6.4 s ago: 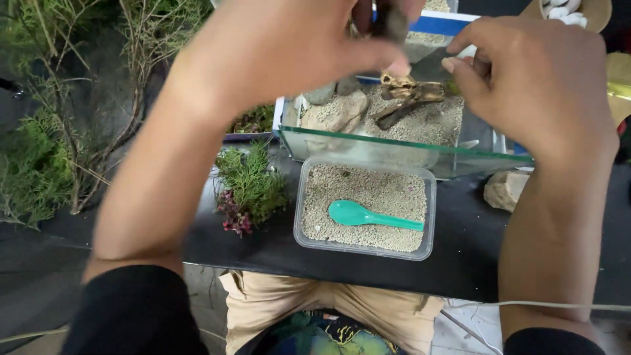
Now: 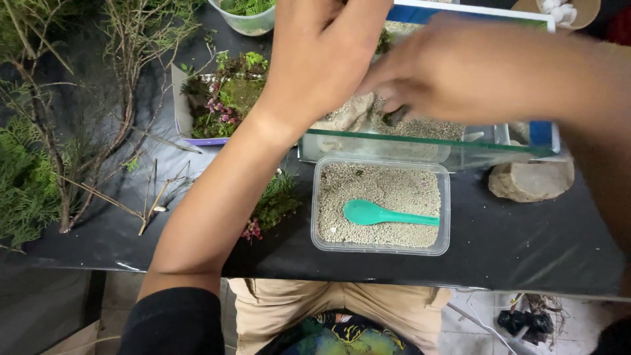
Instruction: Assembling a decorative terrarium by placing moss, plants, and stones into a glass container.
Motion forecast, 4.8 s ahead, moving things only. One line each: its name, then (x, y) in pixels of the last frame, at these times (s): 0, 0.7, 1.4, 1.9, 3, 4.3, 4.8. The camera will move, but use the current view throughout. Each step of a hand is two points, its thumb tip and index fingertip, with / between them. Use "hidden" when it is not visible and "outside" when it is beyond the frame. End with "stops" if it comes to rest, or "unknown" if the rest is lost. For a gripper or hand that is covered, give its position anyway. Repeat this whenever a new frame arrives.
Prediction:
left hand: outside/(325, 17) (405, 46)/(392, 50) (326, 88)/(334, 98) (322, 89)/(327, 99) (328, 95)/(335, 100) unknown
right hand: (392, 95)/(357, 97) (467, 125)/(463, 116) (451, 123)/(442, 118) (449, 118)/(440, 111) (449, 121)/(437, 111) (485, 46)/(485, 54) (467, 69)/(475, 74)

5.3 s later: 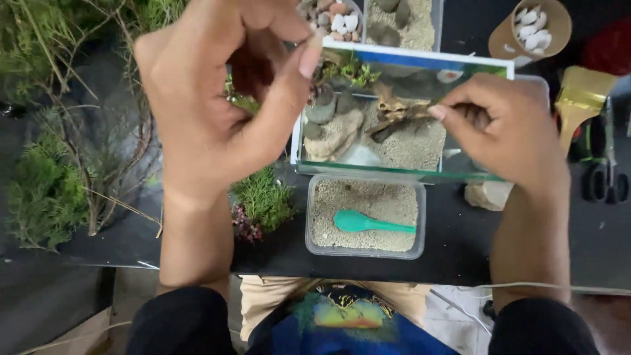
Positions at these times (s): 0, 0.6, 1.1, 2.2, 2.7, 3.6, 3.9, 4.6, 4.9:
left hand: (305, 47)/(300, 47) outside/(226, 8) outside/(200, 6) (344, 36)/outside (351, 40)/(335, 27) (339, 40)/(327, 27) (339, 37)/(326, 24) (348, 43)/(336, 29) (347, 46)/(341, 31)
right hand: (437, 108)/(441, 113) (362, 12)/outside (351, 9)/(317, 8) (358, 27)/(348, 8) (378, 101)/(365, 106) (368, 127)/(366, 137) (357, 131)/(363, 137) (360, 125)/(359, 136) (362, 126)/(362, 139)

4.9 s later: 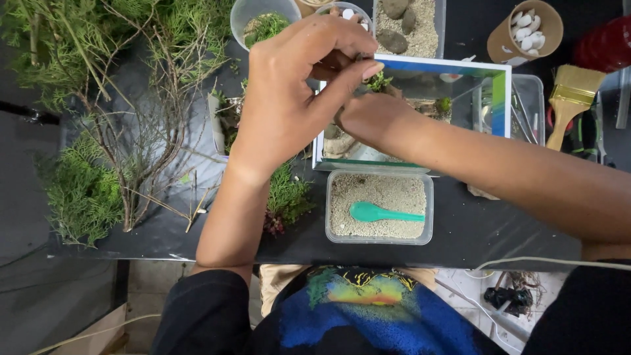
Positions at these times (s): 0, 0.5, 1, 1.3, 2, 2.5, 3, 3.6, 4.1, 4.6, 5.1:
small pinkish-brown pebble: hidden hidden hidden hidden hidden (422, 69) (407, 80) (397, 72) (388, 70) stops
left hand: (374, 63)/(370, 52) (373, 60)/(369, 50) (373, 61)/(372, 50) (375, 63)/(371, 52) (373, 62)/(379, 32) (423, 108)/(433, 96) (408, 91)/(413, 73) (395, 85)/(400, 64) (385, 86)/(391, 58) (391, 85)/(395, 65) (388, 85)/(399, 63)
right hand: (371, 125)/(372, 136) (375, 125)/(365, 129) (369, 129)/(370, 136) (368, 124)/(371, 136) (371, 134)/(369, 139) (436, 72)/(434, 73) unknown

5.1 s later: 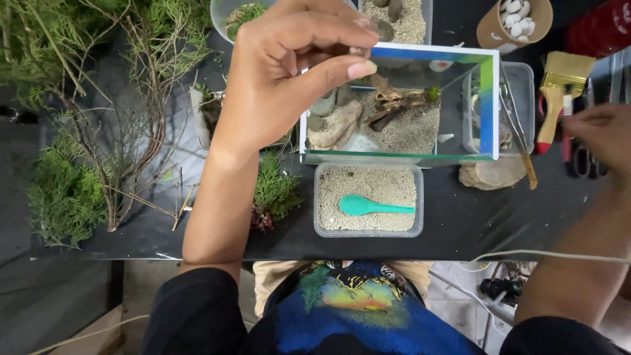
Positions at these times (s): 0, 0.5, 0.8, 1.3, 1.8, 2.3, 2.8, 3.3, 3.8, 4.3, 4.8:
small pinkish-brown pebble: (359, 52) (365, 59) (363, 61) (365, 61) (360, 59) (361, 58) (364, 61) (360, 59) (364, 63) stops
thin red-handled paintbrush: (567, 123) (586, 101) (413, 119) hidden hidden hidden hidden hidden hidden hidden hidden
left hand: (359, 65)/(369, 41) (366, 73)/(375, 49) (369, 71)/(378, 49) (373, 71)/(380, 49) (368, 69)/(375, 47) (369, 71)/(375, 46) (370, 73)/(377, 48) (367, 71)/(375, 47) (374, 75)/(379, 52) stops
right hand: (562, 120)/(567, 121) (557, 117)/(552, 98) (408, 124)/(398, 118) (349, 103)/(363, 115) (363, 118)/(355, 123) (364, 117)/(351, 119) (345, 120)/(343, 129) (368, 113)/(365, 116) (341, 96)/(356, 114) (351, 120)/(352, 123) (367, 118)/(381, 129)

